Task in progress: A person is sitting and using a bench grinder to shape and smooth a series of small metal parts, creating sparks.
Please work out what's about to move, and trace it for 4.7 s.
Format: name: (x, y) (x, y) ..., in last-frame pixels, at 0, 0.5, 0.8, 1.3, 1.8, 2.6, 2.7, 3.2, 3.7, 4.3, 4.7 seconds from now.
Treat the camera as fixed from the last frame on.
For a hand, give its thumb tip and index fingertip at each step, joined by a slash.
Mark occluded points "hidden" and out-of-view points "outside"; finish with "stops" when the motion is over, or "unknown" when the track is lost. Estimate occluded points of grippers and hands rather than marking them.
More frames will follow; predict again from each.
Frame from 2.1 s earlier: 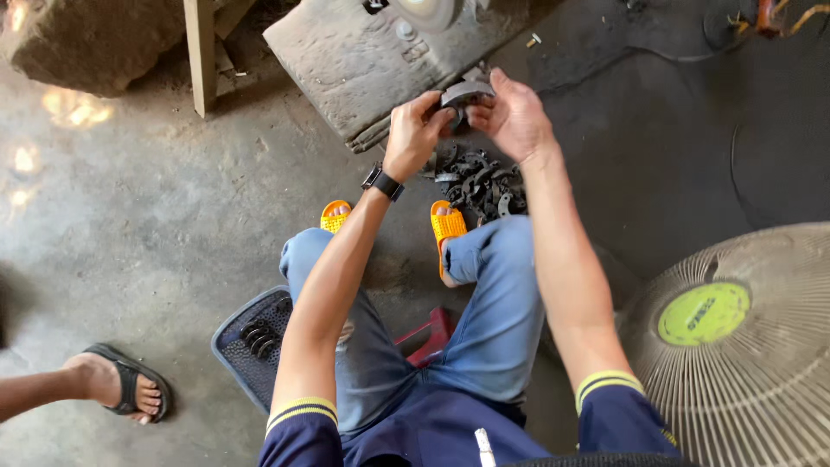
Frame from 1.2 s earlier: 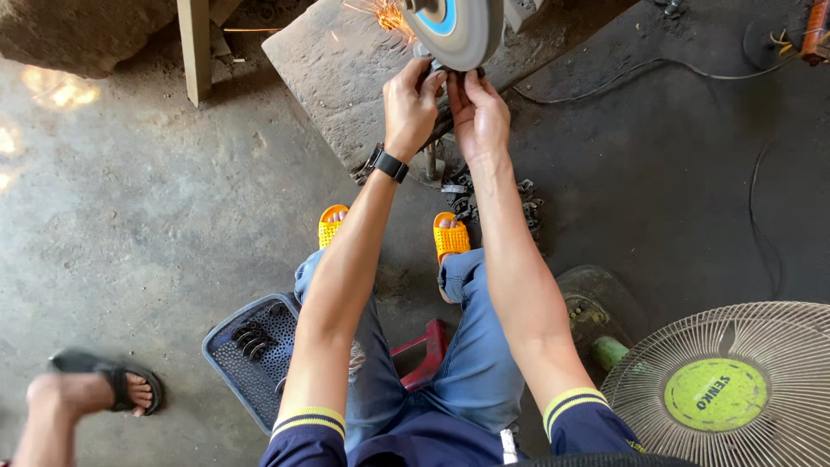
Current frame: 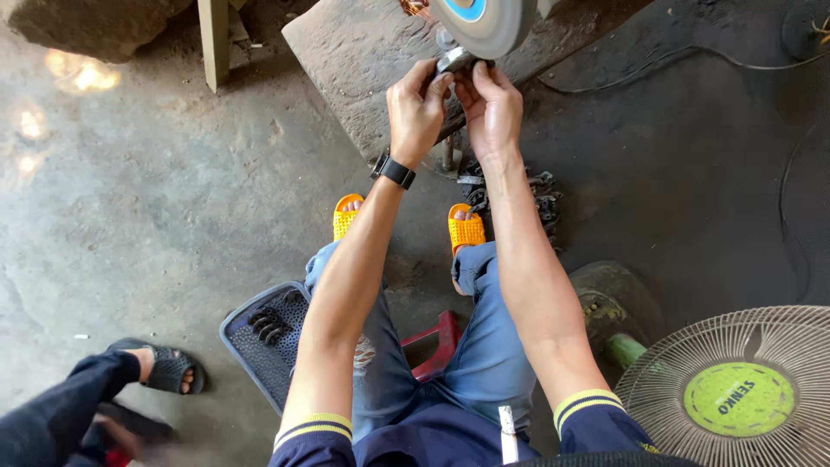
curved metal brake shoe: (456, 58) (459, 57) (472, 62) (472, 62) (473, 58) (461, 61) (456, 60) (448, 58) (457, 58) (441, 66) (453, 56)
left hand: (446, 75)/(447, 68) (450, 80)/(449, 70) (472, 68)/(473, 68) (474, 68)/(473, 63) (476, 60)/(474, 65) (457, 82)/(445, 93) (445, 85)/(435, 97) (437, 80)/(436, 77) (449, 80)/(450, 72) (424, 99)/(420, 100) (444, 89)/(428, 100)
right hand: (476, 65)/(470, 56) (476, 59)/(475, 48) (501, 56)/(499, 41) (502, 56)/(501, 41) (507, 52)/(507, 34) (482, 60)/(477, 51) (473, 60)/(467, 56) (466, 61)/(461, 54) (476, 56)/(471, 49) (452, 73)/(447, 68) (467, 55)/(463, 65)

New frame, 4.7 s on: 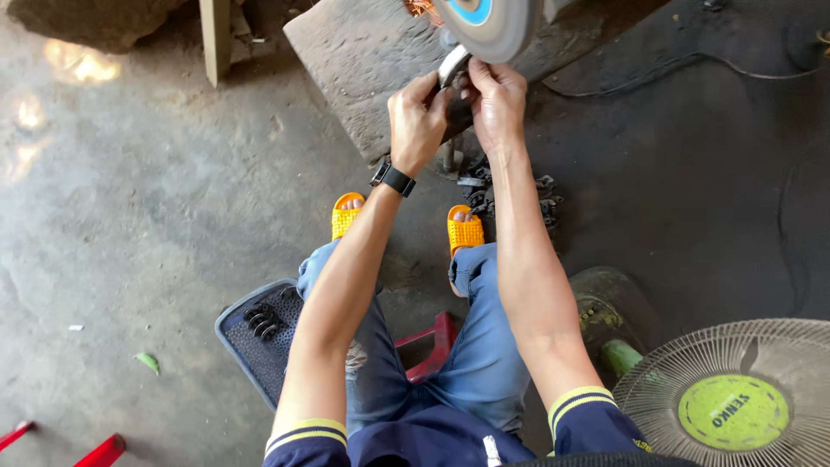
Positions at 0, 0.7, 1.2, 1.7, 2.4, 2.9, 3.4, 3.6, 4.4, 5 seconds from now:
curved metal brake shoe: (455, 61) (453, 58) (444, 68) (442, 59) (445, 62) (441, 61) (452, 59) (453, 64) (478, 75) (476, 68)
left hand: (445, 94)/(429, 105) (445, 75)/(442, 77) (425, 103)/(411, 114) (429, 94)/(414, 107) (430, 93)/(421, 99) (425, 94)/(414, 104) (437, 90)/(427, 97) (446, 85)/(440, 88) (476, 93)/(480, 107) (472, 91)/(472, 78)
right hand: (470, 59)/(465, 70) (476, 58)/(473, 52) (455, 73)/(453, 69) (456, 63)/(450, 60) (462, 63)/(456, 63) (455, 66)/(448, 71) (470, 64)/(463, 64) (481, 62)/(475, 63) (503, 59)/(496, 66) (495, 57)/(490, 55)

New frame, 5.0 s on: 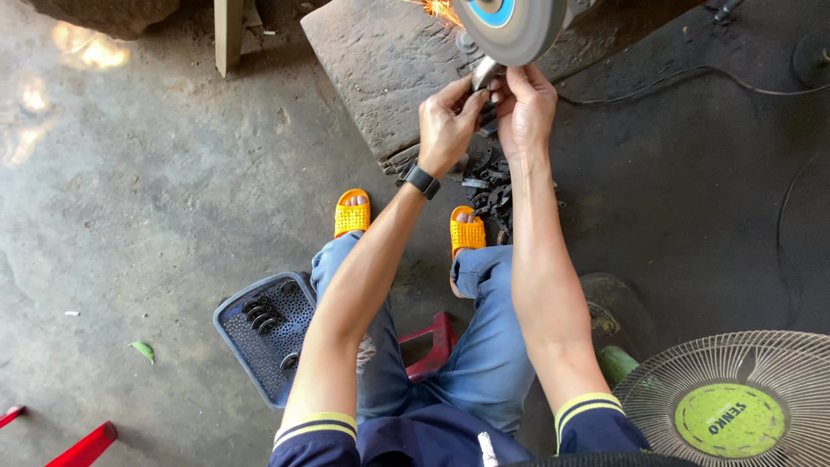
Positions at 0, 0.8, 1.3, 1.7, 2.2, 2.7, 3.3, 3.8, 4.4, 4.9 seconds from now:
curved metal brake shoe: (488, 70) (477, 76) (497, 70) (505, 73) (502, 75) (486, 72) (484, 69) (458, 70) (472, 64) (466, 62)
left hand: (483, 93)/(483, 81) (459, 104)/(458, 87) (499, 74)/(498, 88) (507, 75)/(497, 98) (505, 78)/(489, 101) (483, 86)/(485, 87) (482, 80)/(484, 88) (440, 95)/(444, 93) (467, 76)/(466, 73) (460, 79)/(460, 77)
right hand: (507, 61)/(502, 58) (492, 81)/(492, 73) (534, 58)/(529, 47) (543, 55)/(534, 50) (542, 55)/(532, 48) (513, 64)/(508, 60) (509, 62)/(509, 50) (475, 76)/(468, 63) (496, 68)/(491, 61) (490, 66)/(486, 60)

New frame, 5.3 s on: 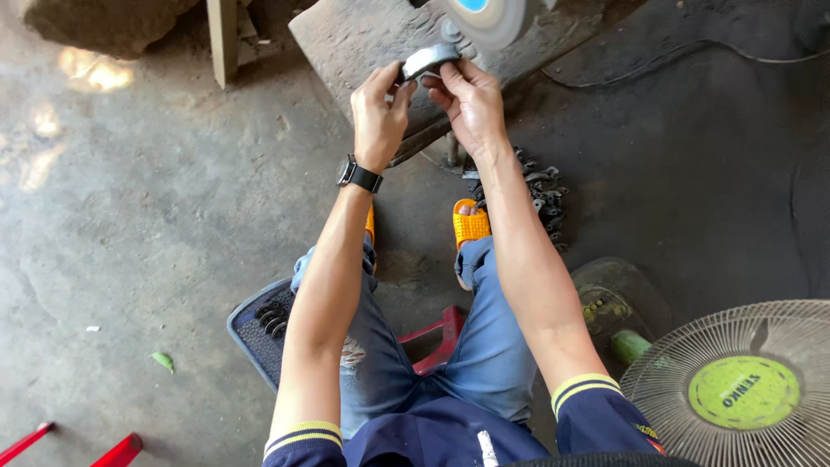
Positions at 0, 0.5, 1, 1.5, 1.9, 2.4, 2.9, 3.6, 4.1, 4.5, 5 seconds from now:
curved metal brake shoe: (429, 58) (449, 45) (443, 46) (434, 46) (453, 55) (449, 46) (443, 45) (445, 49) (450, 49) (453, 46) (444, 57)
left hand: (410, 83)/(409, 77) (434, 78)/(420, 91) (431, 75)/(433, 68) (421, 77)/(410, 92) (435, 84)/(438, 79) (438, 74)/(426, 90) (430, 74)/(421, 85) (430, 79)/(428, 83) (438, 73)/(439, 69) (442, 63)/(440, 66) (423, 80)/(419, 86)
right hand: (442, 67)/(435, 60) (461, 51)/(454, 52) (458, 52)/(452, 46) (447, 52)/(442, 47) (464, 62)/(462, 55) (465, 51)/(463, 47) (462, 49)/(458, 51) (458, 55)/(451, 53) (471, 55)/(467, 53) (477, 54)/(473, 53) (459, 69)/(453, 60)

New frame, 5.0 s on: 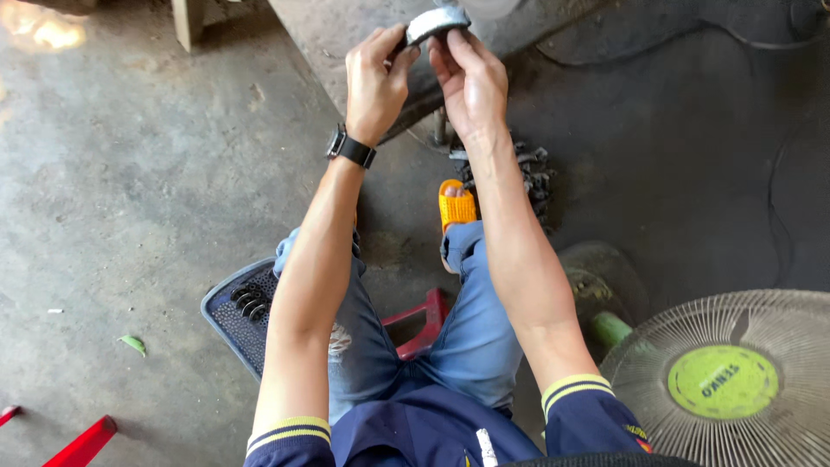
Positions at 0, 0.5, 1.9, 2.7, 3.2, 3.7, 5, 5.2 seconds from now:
curved metal brake shoe: (436, 22) (442, 11) (441, 17) (435, 121) (419, 133) hidden (474, 23) (461, 22)
left hand: (412, 47)/(407, 55) (423, 42)/(425, 32) (418, 55)/(413, 63) (404, 140)/(382, 156) (400, 147)/(369, 159) (410, 131)/(383, 147) (472, 30)/(463, 55) (459, 44)/(463, 48)
right hand: (452, 37)/(446, 26) (453, 20)/(446, 14) (453, 30)/(449, 26) (571, 377)/(577, 370) outside outside (501, 11)/outside (485, 16)/(480, 10)

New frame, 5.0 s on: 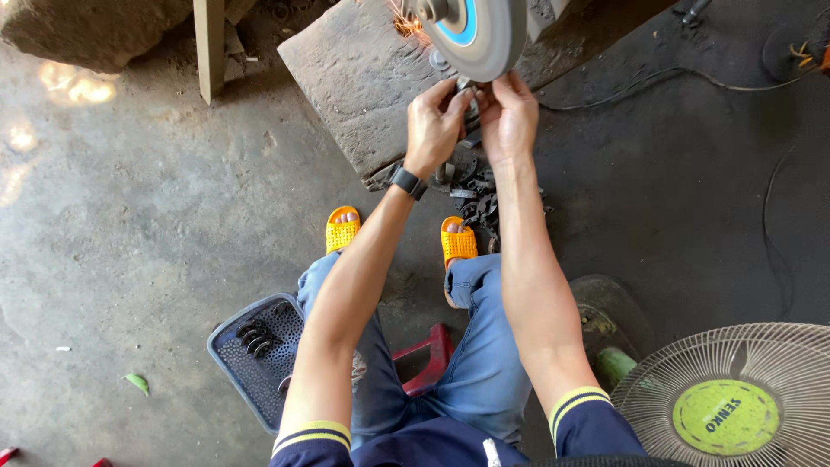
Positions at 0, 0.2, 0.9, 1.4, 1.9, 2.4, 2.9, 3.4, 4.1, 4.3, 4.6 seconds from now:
curved metal brake shoe: (468, 84) (457, 84) (477, 86) (449, 88) (470, 84) (469, 89) (464, 82) (463, 85) (445, 86) (458, 86) (471, 87)
left hand: (467, 91)/(459, 112) (456, 102)/(459, 105) (477, 88)/(467, 108) (439, 113)/(435, 97) (469, 100)/(473, 95) (470, 105)/(463, 126) (460, 102)/(462, 92) (463, 101)/(462, 114) (435, 115)/(437, 122) (449, 110)/(447, 113) (475, 98)/(460, 127)
right hand: (492, 73)/(491, 59) (478, 77)/(474, 73) (510, 68)/(503, 65) (466, 90)/(459, 81) (492, 72)/(486, 62) (491, 71)/(487, 64) (488, 77)/(482, 70) (483, 73)/(480, 71) (462, 90)/(456, 79) (477, 87)/(473, 78) (493, 70)/(493, 83)

